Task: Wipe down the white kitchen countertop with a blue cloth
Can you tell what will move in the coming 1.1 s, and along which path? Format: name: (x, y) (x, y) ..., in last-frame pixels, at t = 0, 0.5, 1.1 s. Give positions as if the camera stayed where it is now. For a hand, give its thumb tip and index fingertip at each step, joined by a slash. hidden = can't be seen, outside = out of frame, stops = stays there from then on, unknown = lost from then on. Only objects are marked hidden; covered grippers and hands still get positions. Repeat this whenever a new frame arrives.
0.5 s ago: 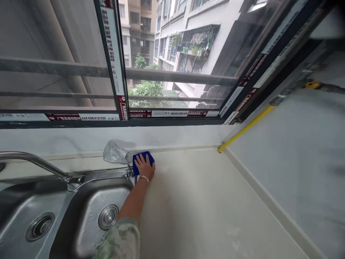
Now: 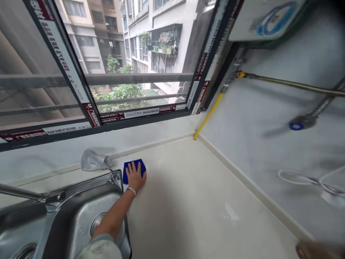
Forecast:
blue cloth: (134, 170) (160, 242) outside
left hand: (144, 173)/(139, 163) outside/(175, 250) outside

